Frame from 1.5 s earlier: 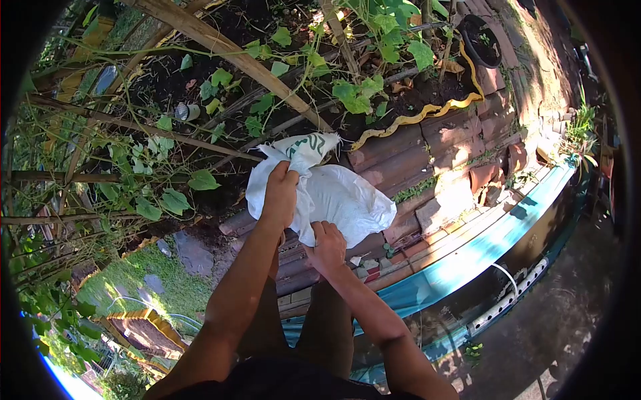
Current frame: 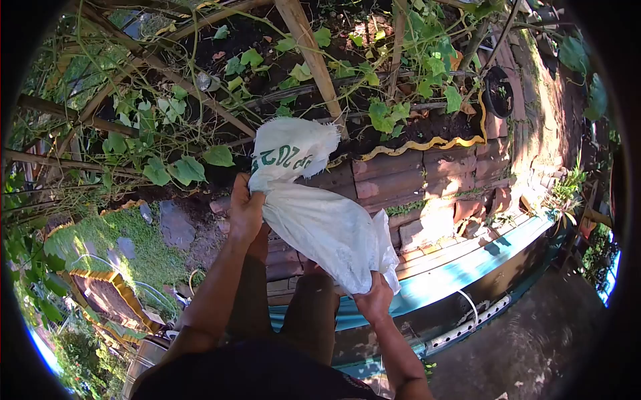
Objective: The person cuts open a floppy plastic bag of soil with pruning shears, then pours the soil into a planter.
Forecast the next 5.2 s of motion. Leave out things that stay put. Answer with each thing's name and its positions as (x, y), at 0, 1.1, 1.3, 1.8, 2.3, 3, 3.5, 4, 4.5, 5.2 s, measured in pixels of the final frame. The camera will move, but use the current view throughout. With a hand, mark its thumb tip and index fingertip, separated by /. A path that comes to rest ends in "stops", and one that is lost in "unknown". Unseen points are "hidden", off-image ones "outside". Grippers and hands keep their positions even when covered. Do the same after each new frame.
white woven plastic soil sack: (316, 212) (283, 203) (283, 219) (269, 248) (264, 253) (331, 264) (349, 269) (396, 272) (429, 279) (442, 265)
left hand: (260, 194)/(260, 182) (303, 200)/(294, 208) (296, 199)/(290, 205) (275, 186)/(269, 195) (280, 199)/(274, 202) (348, 201)/(342, 201) (374, 204)/(364, 211) (413, 202)/(406, 203) (435, 191)/(427, 192) (453, 177)/(443, 177)
right hand: (352, 291)/(368, 272) (356, 322)/(366, 305) (344, 327)/(358, 312) (314, 339)/(328, 326) (306, 347)/(319, 335) (343, 356)/(356, 343) (365, 356)/(376, 342) (400, 357)/(408, 344) (437, 351)/(443, 337) (463, 350)/(468, 340)

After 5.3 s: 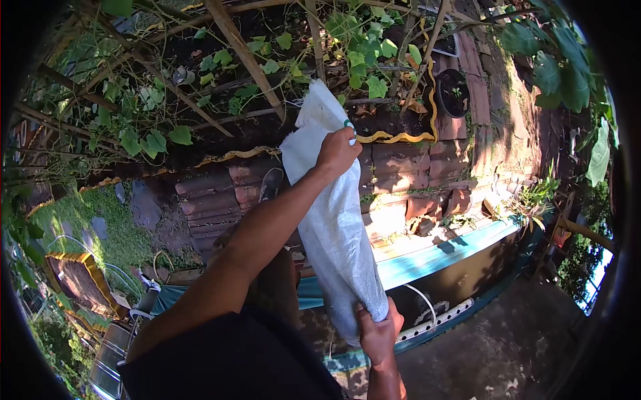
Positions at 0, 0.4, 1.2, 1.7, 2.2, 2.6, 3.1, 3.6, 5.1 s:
white woven plastic soil sack: (330, 210) (351, 208) (367, 207) (398, 205) (439, 196) (453, 198) (466, 196) (476, 192) (422, 208)
left hand: (357, 139)/(349, 139) (382, 142)/(374, 143) (396, 139)/(390, 138) (419, 134)/(411, 133) (445, 133)/(439, 128) (448, 132)/(443, 132) (475, 138)/(471, 136) (481, 135)/(477, 133) (393, 138)/(386, 137)
right hand: (363, 304)/(372, 302) (372, 307)/(381, 303) (394, 305)/(400, 309) (423, 292)/(426, 289) (460, 272)/(462, 265) (484, 263)/(486, 262) (493, 262)/(495, 261) (501, 259)/(503, 259) (467, 267)/(472, 260)

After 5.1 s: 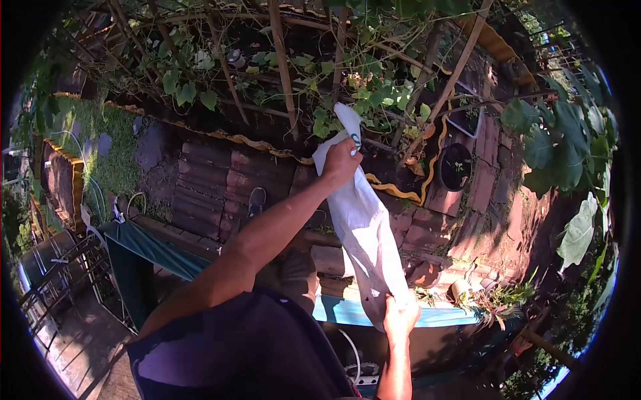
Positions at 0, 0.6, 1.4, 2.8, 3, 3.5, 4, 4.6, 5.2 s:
white woven plastic soil sack: (361, 220) (268, 186) (210, 140) (231, 146) (246, 153) (250, 154) (253, 152) (255, 151) (257, 159)
left hand: (358, 154)/(353, 152) (267, 115)/(264, 113) (209, 123)/(205, 122) (194, 134)/(178, 133) (196, 114)/(179, 112) (201, 113)/(184, 108) (203, 115)/(189, 122) (237, 121)/(230, 119) (214, 112)/(207, 108)
right hand: (389, 299)/(397, 296) (327, 268)/(342, 261) (264, 213)/(274, 208) (250, 149)/(249, 143) (262, 157)/(262, 151) (264, 161)/(265, 156) (270, 162)/(270, 156) (274, 162)/(274, 155) (271, 165)/(283, 159)

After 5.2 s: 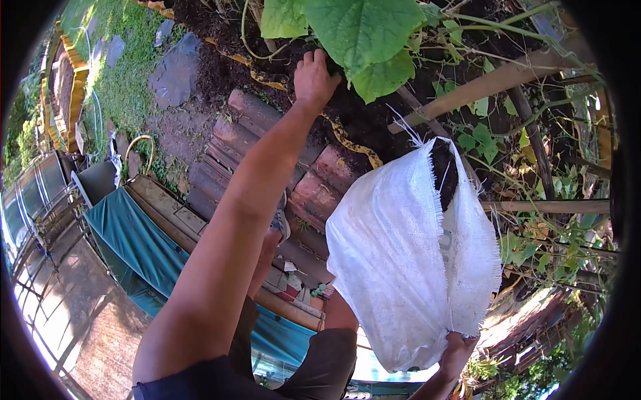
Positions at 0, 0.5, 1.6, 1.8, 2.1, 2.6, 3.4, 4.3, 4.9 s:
white woven plastic soil sack: (411, 258) (402, 255) (404, 255) (408, 256) (411, 257) (408, 257) (384, 290) (361, 268) (338, 262)
left hand: (338, 75)/(324, 57) (287, 75)/(273, 61) (323, 105)/(310, 76) (334, 106)/(325, 82) (341, 109)/(341, 85) (316, 91)/(319, 72) (345, 336)/(351, 283) (205, 265)/(203, 240) (182, 277)/(184, 259)
right hand: (451, 334)/(464, 316) (442, 334)/(457, 315) (439, 333)/(443, 318) (437, 331)/(438, 320) (439, 330)/(441, 317) (435, 331)/(444, 313) (405, 350)/(407, 336) (403, 326)/(422, 311) (364, 319)/(382, 316)

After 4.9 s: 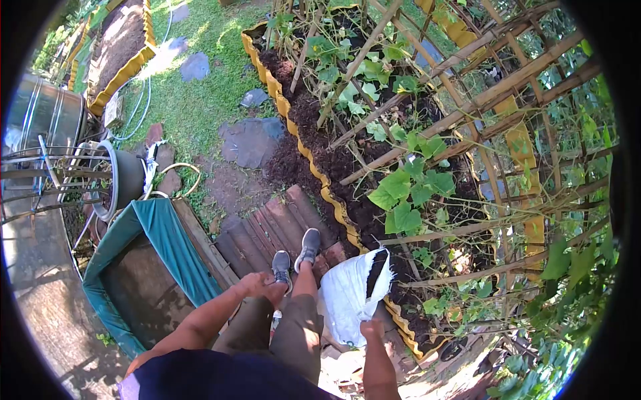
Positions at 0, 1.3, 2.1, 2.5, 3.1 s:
white woven plastic soil sack: (353, 295) (335, 281) (324, 261) stops
left hand: (269, 289)/(267, 279) (269, 183)/(283, 172) (288, 103)/(295, 104) (306, 109)/(316, 107) (309, 145)/(316, 141)
right hand: (364, 322)/(370, 324) (335, 311)/(340, 318) (299, 287)/(303, 293) (299, 283)/(302, 288) (293, 281)/(296, 286)

